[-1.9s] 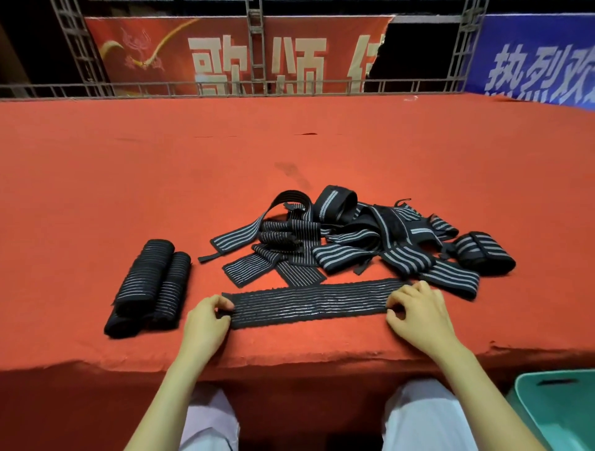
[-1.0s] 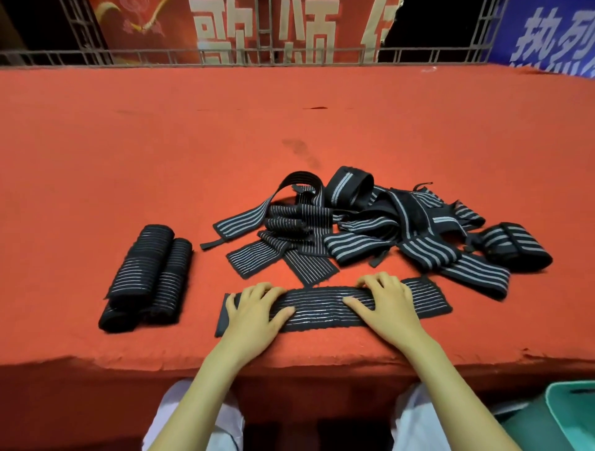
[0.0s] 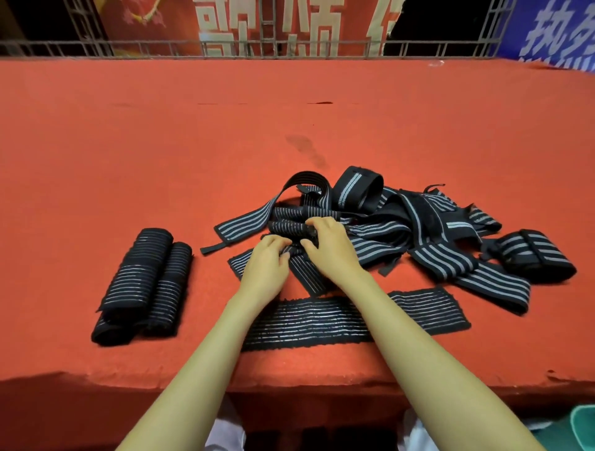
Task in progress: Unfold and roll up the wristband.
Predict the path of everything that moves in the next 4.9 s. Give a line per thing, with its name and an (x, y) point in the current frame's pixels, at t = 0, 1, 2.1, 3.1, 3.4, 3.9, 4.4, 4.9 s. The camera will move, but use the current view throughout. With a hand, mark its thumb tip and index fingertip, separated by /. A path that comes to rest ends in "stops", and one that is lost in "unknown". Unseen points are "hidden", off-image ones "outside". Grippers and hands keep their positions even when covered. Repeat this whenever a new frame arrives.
black thin-striped wristband with velcro patch: (293, 232) (315, 232) (322, 291) (326, 300) (330, 306) (331, 308) (334, 301) (335, 319)
left hand: (286, 251)/(290, 240) (293, 248)/(300, 240) (235, 276)/(233, 283) (215, 302)/(213, 304) (219, 307)/(215, 300) (224, 307)/(221, 302) (220, 307)/(217, 306) (228, 325)/(222, 334)
right hand: (304, 237)/(308, 220) (337, 225)/(335, 215) (347, 266)/(364, 266) (382, 276)/(412, 271) (411, 301)/(432, 294) (416, 306)/(451, 293) (457, 282)/(464, 269) (458, 314)/(463, 291)

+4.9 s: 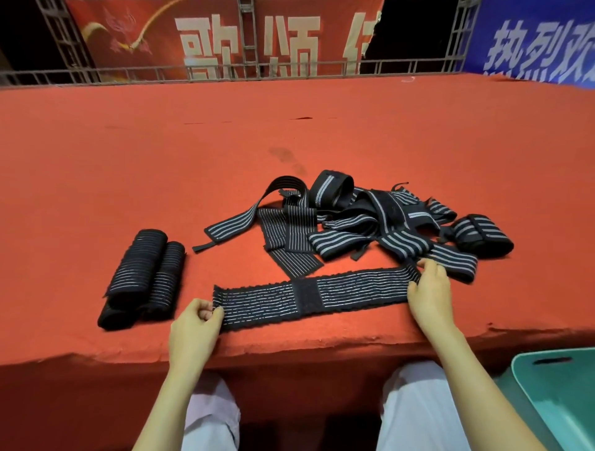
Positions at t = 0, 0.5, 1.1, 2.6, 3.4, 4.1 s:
black thin-striped wristband with velcro patch: (311, 296) (329, 295) (321, 295) (332, 292) (339, 291) (338, 292)
left hand: (219, 308)/(214, 315) (218, 302)/(216, 314) (224, 314)/(211, 316) (240, 309)/(240, 289) (252, 303)/(250, 301) (259, 303)/(252, 293)
right hand: (418, 287)/(421, 268) (278, 300)/(278, 299) (245, 321)/(240, 310) (260, 317)/(257, 295) (281, 317)/(273, 296) (263, 313)/(264, 302)

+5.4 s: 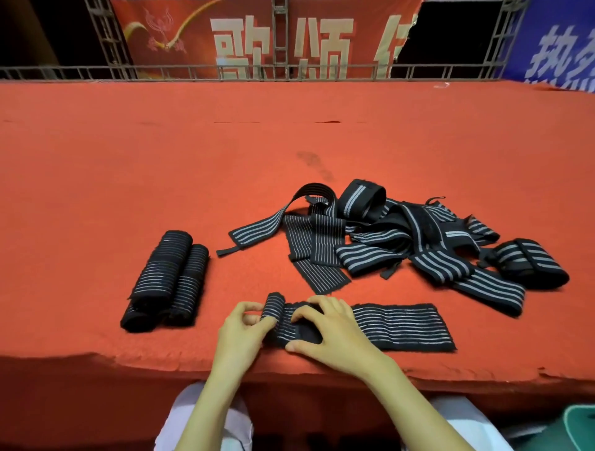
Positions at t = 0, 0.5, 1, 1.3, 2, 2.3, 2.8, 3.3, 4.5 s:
black thin-striped wristband with velcro patch: (363, 325) (364, 327) (364, 328) (375, 328) (347, 328) (348, 328) (289, 326) (298, 323) (330, 323)
left hand: (279, 318)/(268, 308) (287, 326)/(279, 314) (283, 340)/(285, 314) (290, 337)/(284, 311) (333, 326)/(338, 324) (330, 330)/(317, 309) (258, 326)/(247, 311) (286, 314)/(290, 315) (327, 320)/(336, 307)
right hand: (287, 347)/(291, 319) (297, 349)/(307, 325) (296, 348)/(306, 325) (309, 350)/(317, 325) (336, 354)/(342, 327) (338, 352)/(343, 327) (288, 350)/(292, 322) (296, 347)/(302, 322) (343, 333)/(345, 314)

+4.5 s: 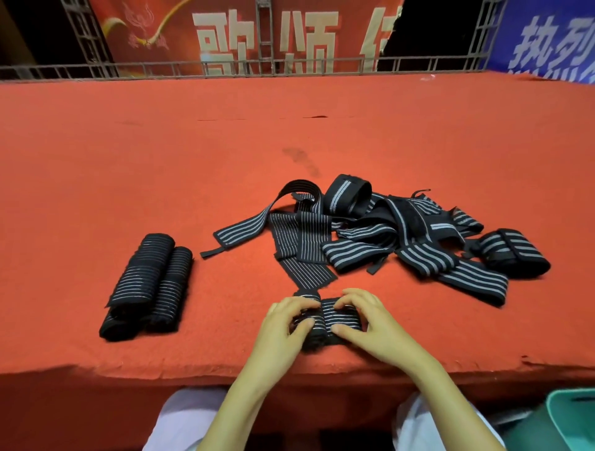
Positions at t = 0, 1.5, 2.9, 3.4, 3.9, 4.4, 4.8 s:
black thin-striped wristband: hidden (317, 294) (219, 262) (204, 260) (203, 261) (203, 267) (203, 267)
black thin-striped wristband with velcro patch: (318, 321) (317, 294) (219, 262) (204, 260) (203, 261) (203, 267) (203, 267)
black wrist wrap with wide grey stripes: (426, 258) (426, 258) (426, 258) (426, 258) (426, 258) (426, 258) (437, 251)
left hand: (315, 318)/(324, 305) (318, 306)/(310, 269) (225, 283)/(205, 266) (203, 301)/(194, 283) (200, 280)/(194, 267) (302, 246)/(296, 230) (355, 255)/(350, 240)
right hand: (331, 331)/(333, 311) (326, 303)/(321, 266) (225, 260)/(233, 246) (213, 265)/(210, 255) (217, 267)/(209, 254) (335, 235)/(338, 219) (390, 222)/(391, 203)

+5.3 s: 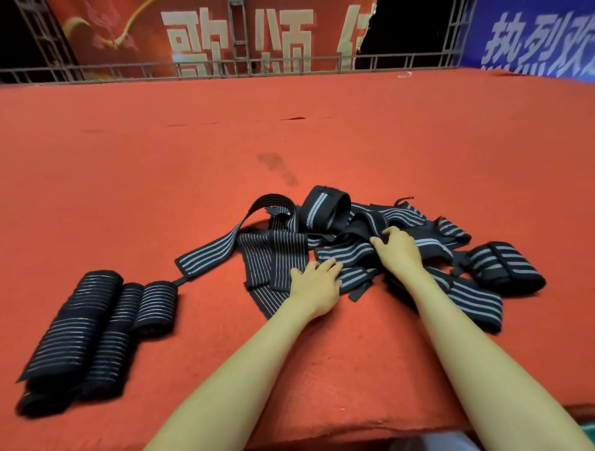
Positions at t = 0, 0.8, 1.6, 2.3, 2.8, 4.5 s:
black wrist wrap with wide grey stripes: (400, 274) (317, 280) (252, 292) (252, 346) (231, 356) hidden
left hand: (339, 275)/(340, 257) (297, 273)/(306, 268) (331, 276)/(313, 245) (281, 260)/(279, 267) (248, 267)/(243, 279) unknown
right hand: (372, 234)/(384, 232) (337, 285)/(325, 284) (338, 222)/(341, 227) (351, 217)/(350, 226) (369, 226)/(365, 229) unknown

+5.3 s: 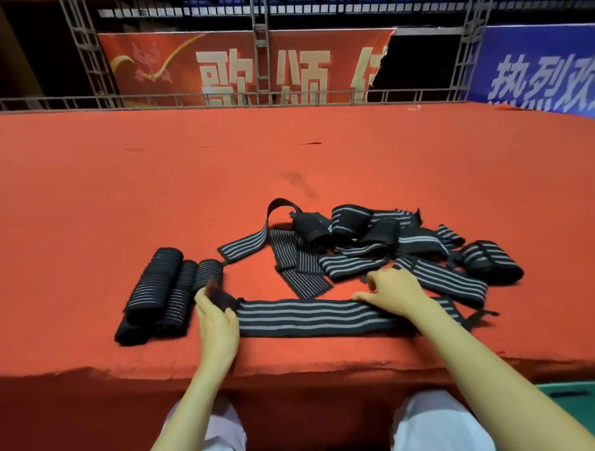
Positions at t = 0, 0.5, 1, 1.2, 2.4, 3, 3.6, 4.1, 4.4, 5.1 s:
black wrist wrap with wide grey stripes: (335, 316) (341, 319) (345, 312) (346, 305) stops
black wrist wrap with wide grey stripes: (443, 281) (443, 281) (443, 281) (443, 281) (441, 257) (426, 274) (457, 292) (428, 275) (380, 254) (334, 272)
right hand: (352, 295)/(371, 288) (361, 304)/(371, 301) (356, 286)/(357, 283) (384, 267)/(396, 248) (444, 258)/(439, 254) (439, 273)/(431, 264) (476, 262)/(473, 256) (472, 265)/(472, 259) (415, 230)/(402, 243) (381, 291)/(375, 284)

